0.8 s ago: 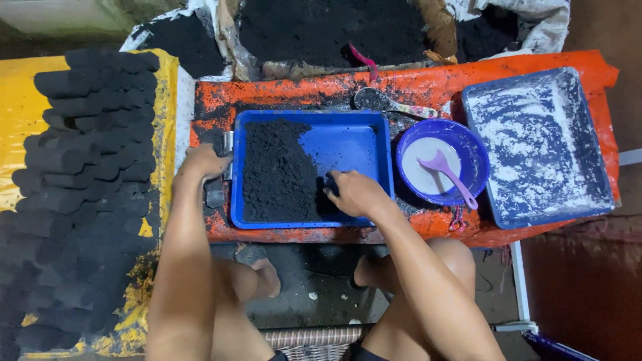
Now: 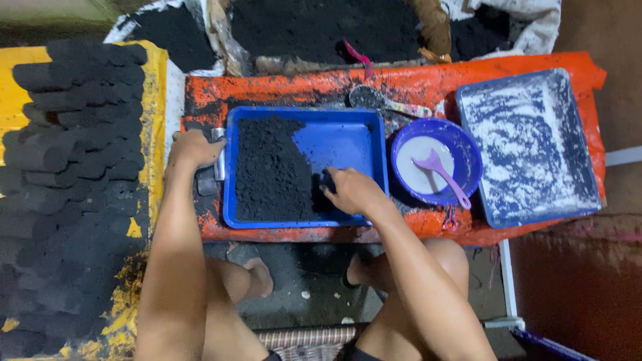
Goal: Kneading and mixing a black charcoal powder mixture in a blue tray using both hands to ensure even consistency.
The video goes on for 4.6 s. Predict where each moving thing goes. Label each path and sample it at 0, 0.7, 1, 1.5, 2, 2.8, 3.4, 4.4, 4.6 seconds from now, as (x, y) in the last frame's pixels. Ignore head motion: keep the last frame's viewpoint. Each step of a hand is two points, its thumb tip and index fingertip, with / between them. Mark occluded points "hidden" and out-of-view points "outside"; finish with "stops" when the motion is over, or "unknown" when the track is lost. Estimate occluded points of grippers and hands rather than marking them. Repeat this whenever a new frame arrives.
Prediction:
silver metal tube mold: (219, 155) (276, 143) (299, 147) (313, 138) (328, 129) (341, 137) (337, 143) (331, 163) (333, 162)
black cylindrical plunger rod: (205, 163) (251, 120) (271, 126) (270, 125) (247, 125) (238, 132) (249, 133) (310, 147) (310, 145)
left hand: (225, 139)/(198, 140) (271, 148)/(260, 126) (296, 146)/(286, 132) (279, 127)/(281, 130) (251, 114)/(252, 114) (254, 119)/(252, 103) (264, 128)/(267, 114) (315, 179)/(319, 153) (306, 173)/(318, 152)
right hand: (327, 190)/(331, 172) (292, 186)/(296, 149) (308, 178)/(308, 160) (324, 158)/(326, 146) (338, 146)/(346, 137) (336, 140)/(352, 129) (337, 141)/(345, 138) (312, 164)/(327, 167) (311, 160)/(327, 168)

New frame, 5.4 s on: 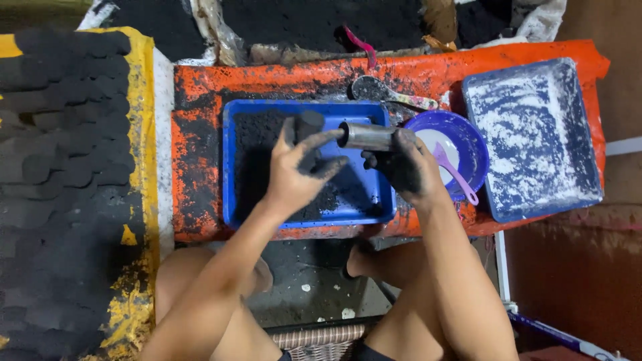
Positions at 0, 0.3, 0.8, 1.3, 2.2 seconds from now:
silver metal tube mold: (367, 137) (360, 146) (355, 149) (376, 137) (359, 144)
black cylindrical plunger rod: (309, 135) (312, 141) (307, 139) (295, 129) (279, 125)
left hand: (345, 159)/(339, 133) (338, 159)/(332, 148) (339, 158)/(333, 151) (319, 141)/(318, 134) (308, 135)/(304, 131)
right hand: (397, 129)/(374, 135) (388, 139)/(360, 142) (371, 154)/(350, 154) (373, 136)/(381, 137) (348, 151)/(356, 147)

